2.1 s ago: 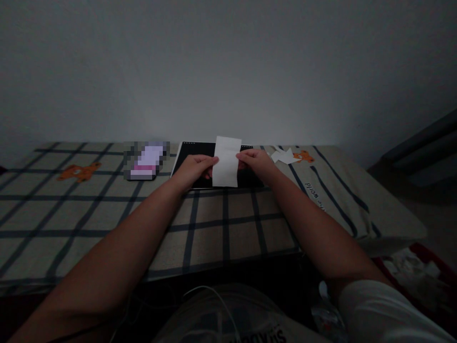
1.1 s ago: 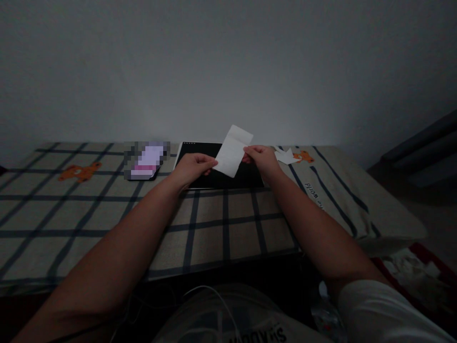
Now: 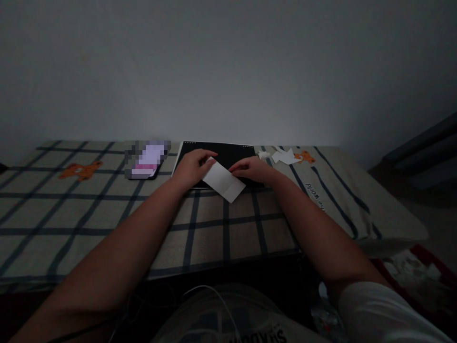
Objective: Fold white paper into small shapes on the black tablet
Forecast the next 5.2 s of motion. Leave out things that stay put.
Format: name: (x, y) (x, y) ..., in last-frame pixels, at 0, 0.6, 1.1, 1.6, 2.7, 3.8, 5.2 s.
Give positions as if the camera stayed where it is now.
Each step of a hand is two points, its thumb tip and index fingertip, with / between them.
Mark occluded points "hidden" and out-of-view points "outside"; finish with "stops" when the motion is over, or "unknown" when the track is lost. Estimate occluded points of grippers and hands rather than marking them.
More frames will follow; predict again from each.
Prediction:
left hand: (215, 161)/(217, 156) (224, 174)/(222, 165) (223, 177)/(223, 164) (223, 177)/(224, 165) (224, 176)/(222, 162) (225, 179)/(225, 163) (217, 173)/(215, 163)
right hand: (232, 175)/(229, 173) (228, 174)/(227, 175) (227, 167)/(226, 170) (228, 164)/(228, 168) (232, 174)/(233, 177) stops

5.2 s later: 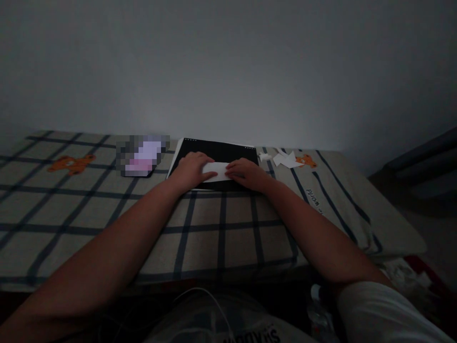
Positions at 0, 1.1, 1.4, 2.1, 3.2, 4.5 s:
white paper strip: (220, 171) (222, 171) (223, 170) (224, 172) (222, 168) (232, 174)
left hand: (216, 173)/(214, 163) (210, 169)/(214, 162) (208, 167)/(216, 160) (216, 179)/(218, 168) (214, 169)/(214, 167) (224, 181)/(224, 171)
right hand: (230, 176)/(224, 177) (233, 174)/(227, 159) (236, 171)/(228, 158) (236, 171)/(236, 174) (230, 179)/(225, 179) (228, 176)/(224, 168)

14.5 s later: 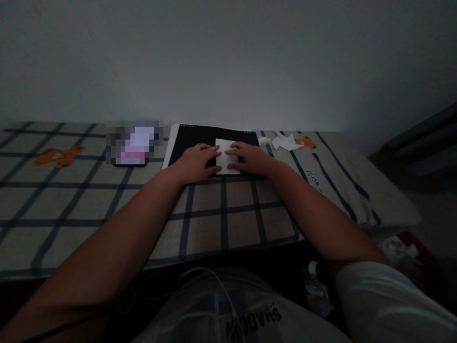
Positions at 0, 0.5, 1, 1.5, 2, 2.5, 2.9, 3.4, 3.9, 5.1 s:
right hand: (229, 167)/(224, 153) (226, 163)/(224, 154) (226, 163)/(224, 153) (227, 163)/(223, 154) (227, 168)/(225, 163) (225, 172)/(223, 158) (226, 169)/(222, 157) (227, 165)/(226, 162) (227, 157)/(227, 158) (227, 152)/(225, 148)

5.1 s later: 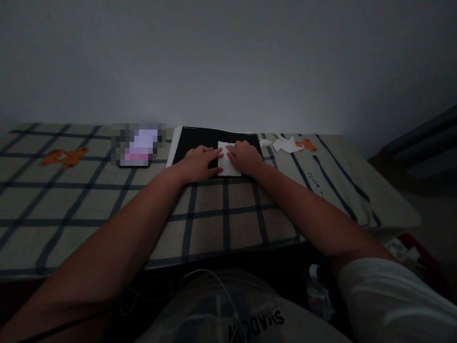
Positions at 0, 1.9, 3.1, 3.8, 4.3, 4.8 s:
right hand: (228, 154)/(227, 150) (224, 166)/(225, 153) (229, 159)/(231, 160) (231, 165)/(231, 167) (232, 169)/(235, 172) (232, 176)/(235, 179)

